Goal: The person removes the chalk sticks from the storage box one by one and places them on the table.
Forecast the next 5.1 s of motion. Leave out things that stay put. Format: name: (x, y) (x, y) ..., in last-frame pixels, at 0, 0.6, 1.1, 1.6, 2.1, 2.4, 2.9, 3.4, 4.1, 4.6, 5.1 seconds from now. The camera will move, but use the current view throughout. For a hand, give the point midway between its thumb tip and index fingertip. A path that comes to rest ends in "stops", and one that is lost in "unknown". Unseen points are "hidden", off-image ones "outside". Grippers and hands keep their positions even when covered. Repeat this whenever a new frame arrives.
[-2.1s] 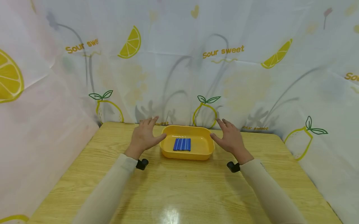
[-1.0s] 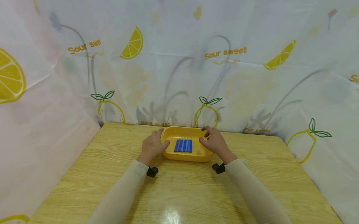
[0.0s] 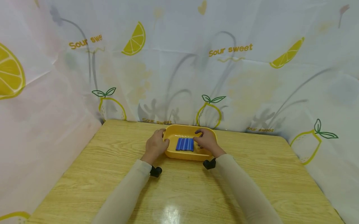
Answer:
blue chalk stick: (192, 145) (192, 145) (192, 145) (193, 145) (194, 146) (195, 146) (196, 146) (196, 145) (197, 142) stops

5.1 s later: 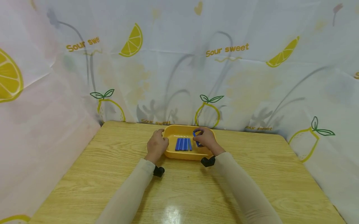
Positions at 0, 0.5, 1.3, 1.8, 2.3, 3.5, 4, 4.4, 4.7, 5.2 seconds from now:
blue chalk stick: (196, 139) (198, 138) (205, 136) (213, 136) (221, 138) (229, 147) (229, 149) stops
right hand: (190, 136) (192, 133) (199, 131) (207, 131) (216, 133) (226, 143) stops

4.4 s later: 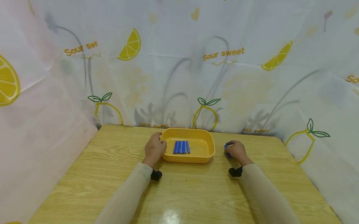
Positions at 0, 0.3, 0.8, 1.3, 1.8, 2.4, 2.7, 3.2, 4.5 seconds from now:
right hand: (224, 148) (224, 148) (223, 146) (219, 138) (211, 135) (198, 135) (192, 137) (185, 138) (183, 144)

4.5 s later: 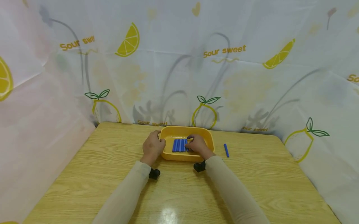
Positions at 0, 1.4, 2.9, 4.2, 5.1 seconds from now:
blue chalk stick: (187, 146) (189, 145) (192, 139) (205, 134) (216, 134)
right hand: (183, 143) (184, 144) (187, 135) (199, 129) (211, 130)

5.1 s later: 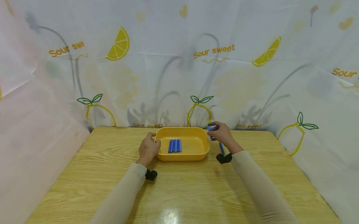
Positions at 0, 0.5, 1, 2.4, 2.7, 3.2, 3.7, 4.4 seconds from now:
blue chalk stick: (210, 133) (215, 136) (219, 138) (225, 148) stops
right hand: (205, 129) (210, 132) (215, 135) (221, 144) (221, 145) (221, 145) (221, 144) (217, 137)

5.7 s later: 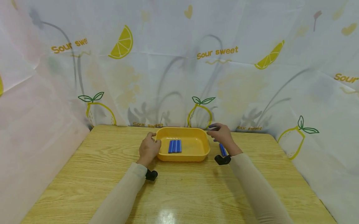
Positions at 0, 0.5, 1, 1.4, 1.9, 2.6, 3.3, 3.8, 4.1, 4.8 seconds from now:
right hand: (205, 130) (200, 129) (197, 130) (194, 131) (191, 132) (185, 136) (179, 138) (177, 139) (175, 139) (176, 143)

